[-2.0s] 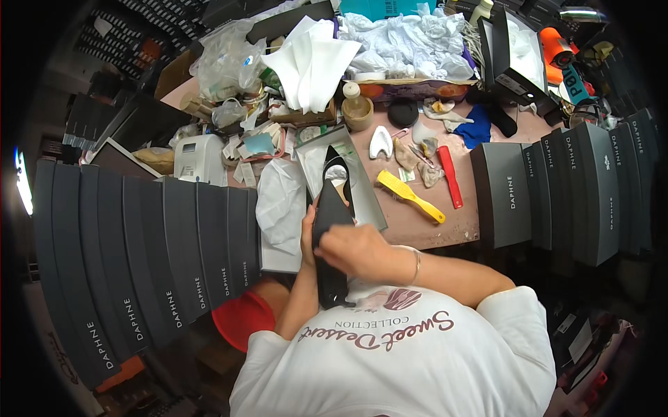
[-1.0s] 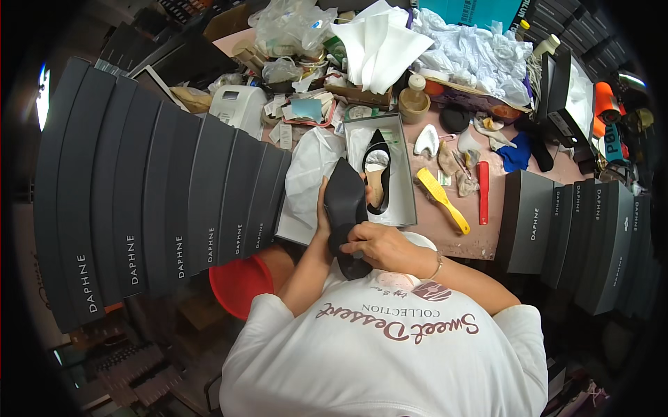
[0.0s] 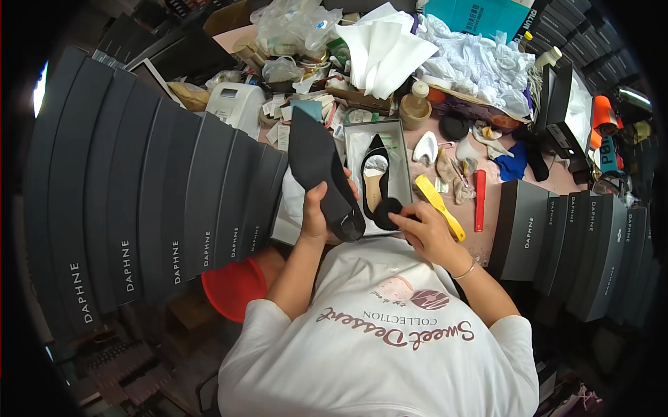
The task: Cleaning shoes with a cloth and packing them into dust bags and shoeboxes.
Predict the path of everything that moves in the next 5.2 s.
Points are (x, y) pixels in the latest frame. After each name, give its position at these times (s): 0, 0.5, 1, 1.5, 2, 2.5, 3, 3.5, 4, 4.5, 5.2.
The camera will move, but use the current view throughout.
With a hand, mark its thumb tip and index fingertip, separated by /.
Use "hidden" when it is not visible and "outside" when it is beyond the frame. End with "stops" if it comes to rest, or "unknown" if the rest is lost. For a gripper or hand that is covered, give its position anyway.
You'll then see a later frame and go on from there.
black pointed high-heel shoe: (324, 175) (354, 180) (312, 171) (305, 157) stops
black pointed high-heel shoe: (375, 177) (375, 177) (375, 177) (387, 158) (382, 163) (392, 210) (373, 189) (341, 190) (351, 168) (363, 186) (342, 249)
black oval cleaning sponge: (388, 213) (394, 214) (433, 176) (464, 131) (439, 153) (392, 163) (364, 206) (398, 207) (373, 186) (368, 191) (361, 197)
left hand: (327, 184)/(349, 174) (354, 216)/(373, 185) (333, 190)/(318, 165) (373, 198)/(365, 155) (343, 157)/(389, 173) (354, 188)/(389, 205) (327, 171)/(368, 180) (328, 184)/(352, 189) (334, 165)/(358, 169) (370, 183)/(356, 171) (341, 210)/(361, 202)
right hand: (397, 233)/(383, 221) (411, 236)/(400, 218) (435, 175)/(437, 165) (457, 131)/(460, 121) (441, 154)/(443, 138) (383, 187)/(390, 185) (368, 228)/(360, 218) (403, 218)/(394, 210) (392, 211)/(382, 192) (396, 181)/(403, 165) (370, 209)/(358, 189)

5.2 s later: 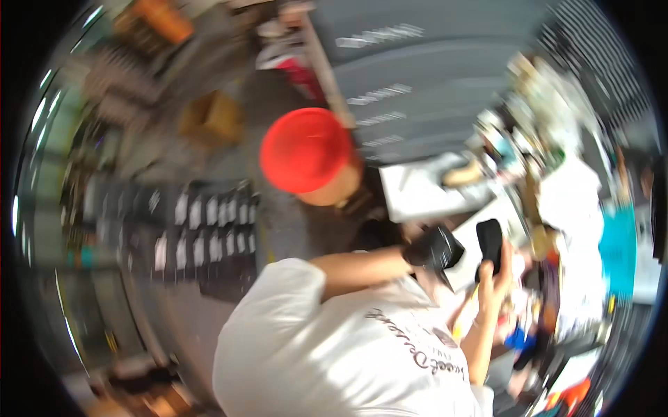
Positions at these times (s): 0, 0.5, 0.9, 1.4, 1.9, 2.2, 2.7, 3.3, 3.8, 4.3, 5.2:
black pointed high-heel shoe: (467, 173) (467, 173) (467, 173) (467, 173) (471, 169) (494, 236) (423, 238) (441, 221) (429, 218) (433, 202) (494, 263)
black pointed high-heel shoe: (436, 250) (522, 245) (532, 280) (527, 239) (544, 270) stops
black oval cleaning sponge: (490, 246) (478, 262) (469, 273) (458, 285) (466, 259) (468, 250) (472, 232) (430, 271) (460, 254) (476, 276) (497, 306)
left hand: (446, 226)/(457, 239) (459, 228)/(464, 233) (470, 232)/(475, 230) (471, 230)/(467, 244) (456, 165)/(455, 161) (480, 227)/(482, 220) (460, 240)/(463, 256) (455, 209)/(458, 227) (467, 209)/(467, 227) (458, 237)/(464, 245) (457, 286)/(466, 270)
right hand: (485, 258)/(494, 241) (452, 265)/(455, 256) (467, 271)/(468, 260) (468, 295)/(469, 286) (484, 256)/(491, 247) (494, 239)/(489, 236) (480, 265)/(501, 252) (447, 282)/(447, 273) (458, 278)/(466, 263) (464, 255)/(475, 239) (468, 294)/(476, 275)

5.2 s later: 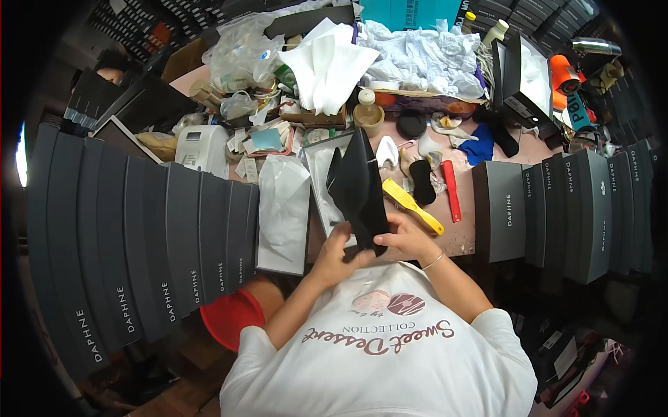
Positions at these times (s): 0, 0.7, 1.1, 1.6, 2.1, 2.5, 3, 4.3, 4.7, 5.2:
black pointed high-heel shoe: (358, 193) (346, 185) (346, 188) (350, 208) (359, 212) (364, 187) (355, 186) (399, 244) (350, 268) (409, 247)
black oval cleaning sponge: (422, 181) (422, 181) (422, 181) (421, 181) (364, 143) (426, 165) (397, 149) stops
white dust bag: (284, 203) (284, 203) (284, 203) (284, 203) (284, 203) (284, 203) (284, 203) (310, 229) (329, 251) (411, 261)
left hand: (365, 247)/(356, 228) (316, 159)/(334, 153) (315, 159)/(338, 157) (321, 178)/(344, 177) (334, 185)/(356, 182) (370, 214)/(360, 178) (363, 200)/(357, 178) (316, 222)/(319, 228) (314, 279)/(317, 268) (426, 336)/(443, 331)
right hand: (377, 238)/(364, 219) (368, 227)/(356, 214) (364, 221)/(353, 214) (420, 189)/(427, 175) (377, 153)/(369, 135) (433, 168)/(427, 147) (399, 193)/(397, 165) (451, 268)/(419, 263) (355, 279)/(345, 272) (412, 265)/(402, 248)

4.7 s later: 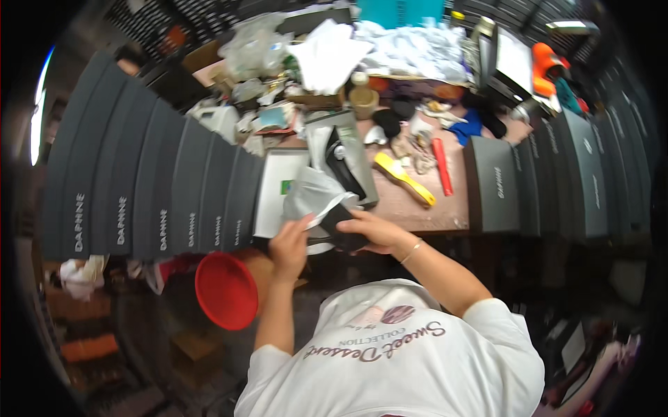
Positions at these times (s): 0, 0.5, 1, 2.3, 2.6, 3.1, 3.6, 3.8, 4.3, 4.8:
black pointed high-heel shoe: (336, 219) (396, 209) hidden hidden hidden hidden hidden hidden hidden hidden
black pointed high-heel shoe: (342, 165) (342, 165) (327, 180) (379, 198) (379, 211) (384, 187) (366, 178) (372, 178) (385, 197) (382, 204)
white dust bag: (315, 196) (396, 214) (427, 157) stops
white dust bag: (319, 148) (319, 148) (319, 148) (334, 154) (338, 179) (352, 143) (342, 128) (352, 156) (303, 128) (314, 153)
left hand: (302, 229)/(305, 217) (414, 291)/(431, 282) (339, 183)/(317, 176) (334, 188)/(331, 182) (329, 191)/(326, 182) (338, 150)/(340, 140) (335, 183)/(345, 166) (347, 219)/(347, 191) (247, 109)/(250, 105) (258, 114)/(254, 114)
right hand: (340, 226)/(332, 225) (399, 224)/(390, 211) (443, 221)/(439, 209) (396, 179)/(376, 193) (385, 190)/(366, 192) (412, 171)/(382, 178) (354, 173)/(348, 160) (373, 175)/(365, 167) (397, 220)/(383, 195) (391, 215)/(382, 194)

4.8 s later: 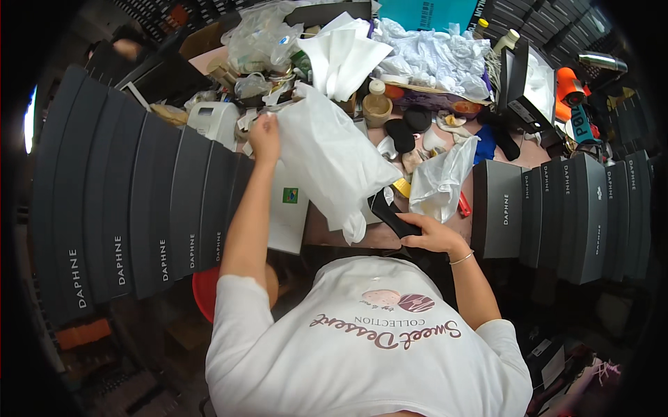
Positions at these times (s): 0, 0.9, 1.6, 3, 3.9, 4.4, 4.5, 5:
black pointed high-heel shoe: (391, 217) (389, 203) (399, 211) (359, 164) (342, 181) (350, 184) (349, 185) (361, 189)
white dust bag: (329, 162) (348, 147) (356, 169) (351, 164) (346, 183) (354, 187) (354, 188) (367, 198)
left hand: (272, 115)/(267, 114) (347, 177)/(350, 164) (362, 177)/(365, 163) (340, 215)/(316, 185) (306, 175)/(316, 163) (315, 165)/(326, 163) (319, 166)/(327, 163) (298, 175)/(311, 173)
right hand: (404, 242)/(396, 216) (412, 212)/(394, 199) (436, 212)/(400, 205) (363, 185)/(375, 165) (401, 197)/(406, 182) (378, 216)/(374, 202) (374, 219)/(367, 206) (385, 237)/(380, 225)

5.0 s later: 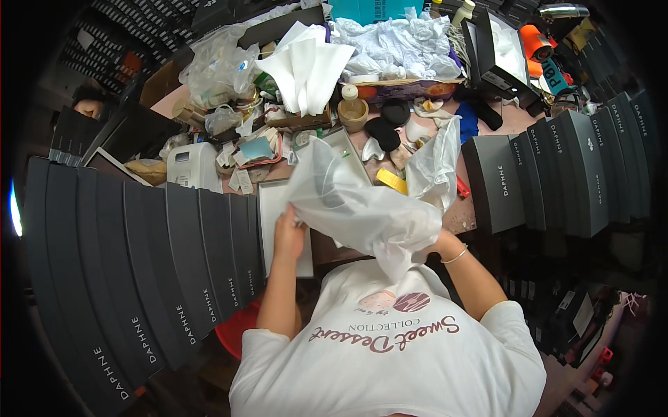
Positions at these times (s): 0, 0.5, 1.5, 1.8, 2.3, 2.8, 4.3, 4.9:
black pointed high-heel shoe: (355, 201) (366, 203) (318, 223) (369, 189) (319, 242) (323, 217) (434, 183) (429, 227)
black oval cleaning sponge: (382, 133) (382, 133) (382, 133) (382, 133) (382, 133) (379, 131) (391, 150) (391, 150)
white dust bag: (363, 208) (332, 238) (347, 272) (367, 250) (372, 264) (372, 227) (334, 169) (339, 168)
left hand: (288, 203)/(300, 197) (298, 216)/(313, 202) (331, 242)/(323, 225) (362, 215)/(354, 196) (339, 218)/(354, 213) (325, 215)/(339, 206) (335, 215)/(316, 186) (345, 200)/(349, 193)
right hand: (392, 243)/(384, 231) (398, 257)/(409, 201) (348, 260)/(346, 205) (383, 223)/(382, 197) (357, 215)/(346, 201) (388, 140)/(384, 125) (440, 220)/(430, 206) (461, 239)/(430, 241)

